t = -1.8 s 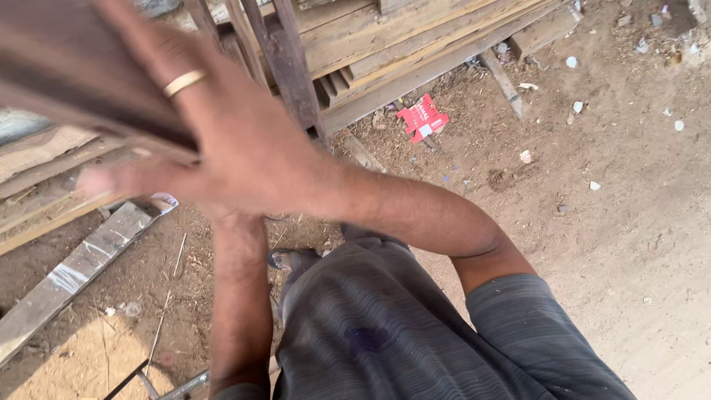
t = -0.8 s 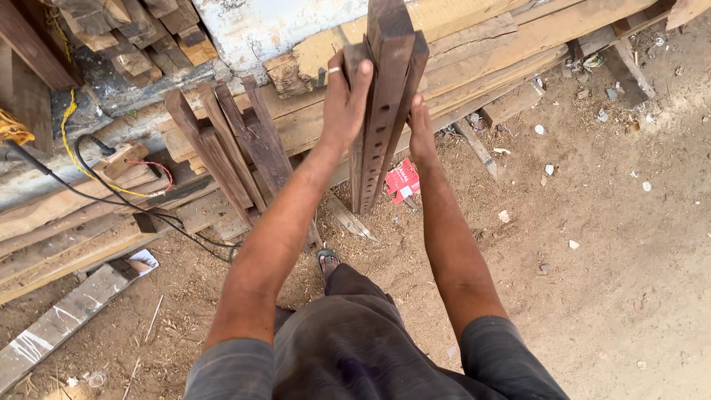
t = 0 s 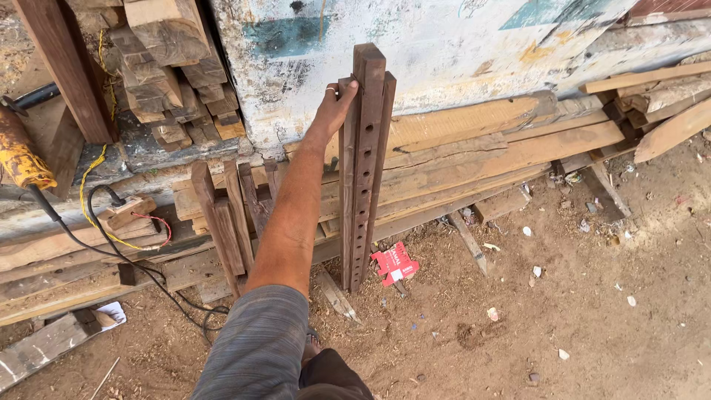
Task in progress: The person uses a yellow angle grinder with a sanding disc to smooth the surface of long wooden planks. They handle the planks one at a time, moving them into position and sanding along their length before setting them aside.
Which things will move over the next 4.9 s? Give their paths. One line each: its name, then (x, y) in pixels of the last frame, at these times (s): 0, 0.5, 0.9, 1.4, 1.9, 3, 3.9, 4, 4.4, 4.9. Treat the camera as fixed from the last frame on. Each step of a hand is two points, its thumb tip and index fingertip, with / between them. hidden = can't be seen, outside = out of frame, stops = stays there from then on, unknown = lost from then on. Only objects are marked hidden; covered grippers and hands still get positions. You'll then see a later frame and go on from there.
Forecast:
left hand: (355, 83)/(343, 84) (249, 275)/(242, 268) outside outside outside outside outside outside outside outside
right hand: (451, 342)/(437, 354) (365, 309)/(365, 315) (210, 296)/(221, 295) (78, 397)/(97, 384) outside outside outside outside outside outside

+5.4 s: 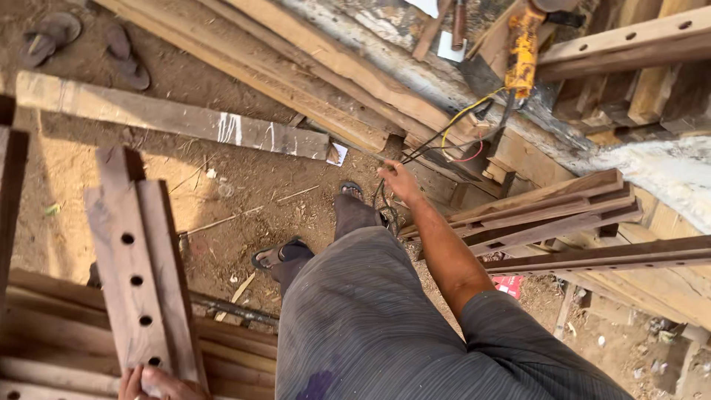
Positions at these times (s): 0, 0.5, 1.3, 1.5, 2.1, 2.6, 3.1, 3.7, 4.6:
long grained wooden plank with drilled holes: (150, 333) outside stops
yellow angle grinder: (523, 50) (521, 26) (387, 144) (317, 279) (235, 365) (204, 310) (201, 324) outside (159, 319)
left hand: (149, 368)/(145, 367) (299, 260)/(289, 258) (316, 270)/(280, 269) (297, 329)/(247, 349) (271, 399)/outside (245, 370)/(233, 373) (223, 383)/(200, 387) outside (180, 362)/(144, 371)
right hand: (377, 169)/(384, 159) (497, 56)/(536, 37) (417, 160)/(394, 162) (358, 270)/(327, 285) (296, 316)/(255, 325) (274, 241)/(226, 254) (199, 321)/(162, 301) outside (148, 334)/(112, 304)

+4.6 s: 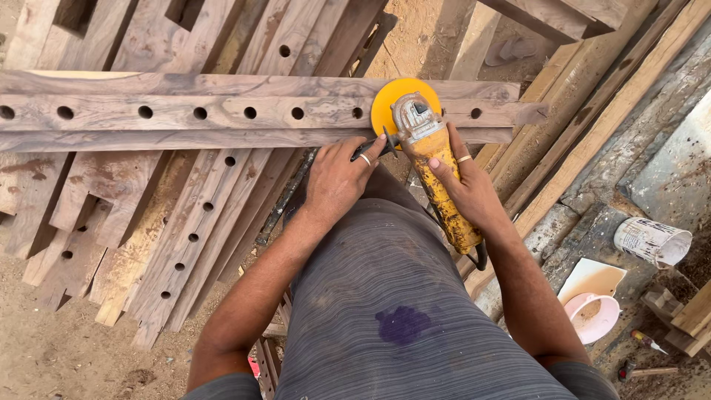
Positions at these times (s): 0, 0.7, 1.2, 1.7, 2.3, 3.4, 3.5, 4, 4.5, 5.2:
long grained wooden plank with drilled holes: (178, 113) (178, 113) (225, 120) (170, 142) (136, 149) stops
yellow angle grinder: (434, 164) (527, 162) (535, 213) (489, 222) (397, 167) (415, 145) (436, 141) (491, 146) (523, 159) (313, 160)
left hand: (375, 165)/(383, 138) (461, 154)/(483, 131) (351, 141)/(359, 61) (294, 166)/(300, 96) (248, 159)/(209, 116) (348, 139)/(371, 112) (368, 149)/(392, 112) (422, 136)/(455, 110) (454, 140)/(492, 121) (254, 192)/(261, 162)
right hand: (434, 161)/(452, 122) (512, 179)/(547, 131) (528, 217)/(537, 200) (477, 231)/(494, 211) (386, 171)/(415, 136) (410, 143)/(433, 109) (432, 142)/(454, 112) (489, 141)/(502, 110) (526, 149)/(532, 122) (307, 176)/(325, 122)

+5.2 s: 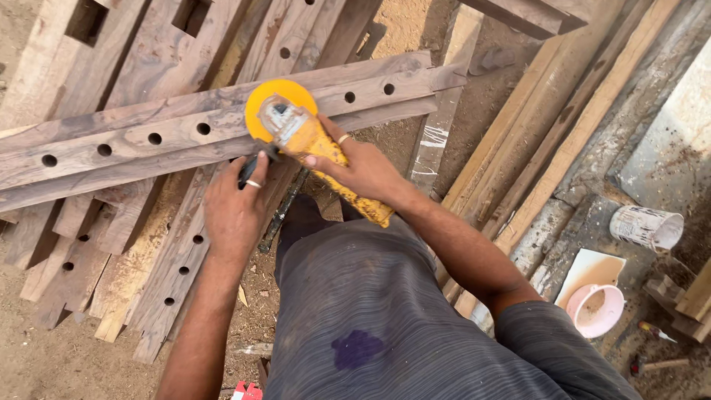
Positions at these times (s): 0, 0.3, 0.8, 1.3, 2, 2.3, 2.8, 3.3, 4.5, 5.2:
yellow angle grinder: (315, 150) (444, 138) (515, 135) (226, 155) (306, 162) (411, 146) (245, 167) outside (115, 218) outside
left hand: (258, 186)/(265, 154) (371, 147)/(399, 118) (447, 114)/(487, 99) (162, 192)/(164, 156) (244, 175)/(245, 142) (361, 131)/(381, 100) (188, 162)/(187, 131) outside (53, 222)/(41, 189) outside
right hand: (311, 163)/(325, 114) (438, 139)/(459, 103) (521, 127)/(522, 103) (219, 156)/(222, 116) (297, 159)/(307, 119) (415, 136)/(415, 111) (224, 162)/(227, 128) outside (87, 214)/(108, 173) outside

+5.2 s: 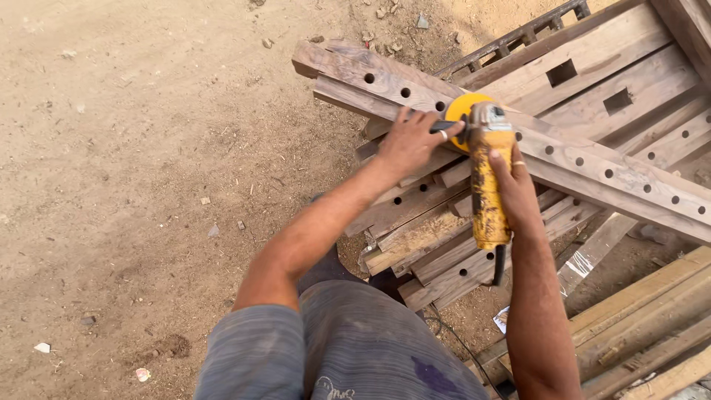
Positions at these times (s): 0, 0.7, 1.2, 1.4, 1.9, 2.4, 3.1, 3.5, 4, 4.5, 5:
yellow angle grinder: (491, 170) (356, 96) (340, 90) (362, 100) (414, 126) (473, 157) (518, 184) (388, 116) (353, 107) (445, 146) (553, 195)
left hand: (430, 135)/(464, 124) (292, 99)/(310, 72) (276, 93)/(293, 66) (300, 102)/(318, 73) (348, 115)/(372, 91) (408, 138)/(438, 117) (487, 149)/(516, 134) (334, 102)/(356, 78) (303, 102)/(316, 74) (394, 127)/(416, 102) (506, 160)/(539, 147)
right hand: (493, 151)/(498, 132) (346, 81)/(372, 58) (330, 72)/(356, 51) (346, 77)/(370, 56) (409, 106)/(432, 94) (472, 135)/(486, 117) (531, 171)/(534, 158) (386, 99)/(403, 81) (352, 98)/(380, 76) (449, 128)/(471, 115) (569, 183)/(581, 171)

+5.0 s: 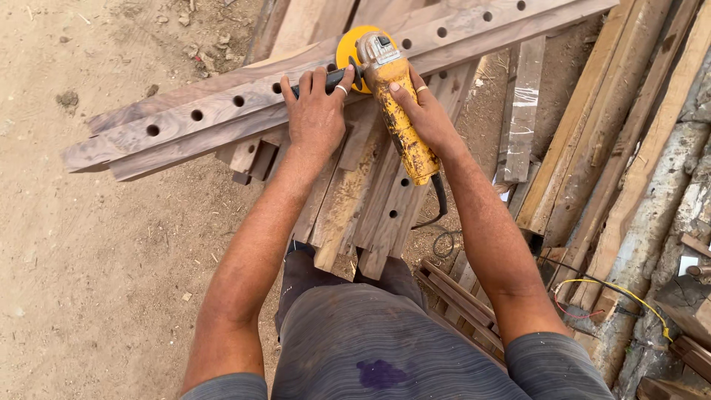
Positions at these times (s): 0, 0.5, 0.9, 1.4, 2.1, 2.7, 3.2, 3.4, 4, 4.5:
yellow angle grinder: (396, 103) (505, 79) (446, 141) (318, 171) (252, 189) (195, 208) (309, 169) (347, 159) (453, 127) (315, 164)
left hand: (333, 103)/(349, 70) (450, 75)/(467, 39) (391, 125)/(392, 109) (267, 173)/(258, 163) (201, 197)/(187, 188) (153, 226)/(138, 220) (262, 177)/(249, 168) (299, 155)/(288, 149) (404, 108)/(400, 95) (295, 174)/(255, 167)
right hand: (393, 86)/(404, 60) (514, 57)/(507, 43) (446, 134)/(446, 106) (303, 167)/(308, 133) (234, 191)/(241, 151) (163, 214)/(173, 168) (297, 176)/(307, 132) (334, 160)/(337, 117) (444, 118)/(447, 87) (314, 169)/(318, 125)

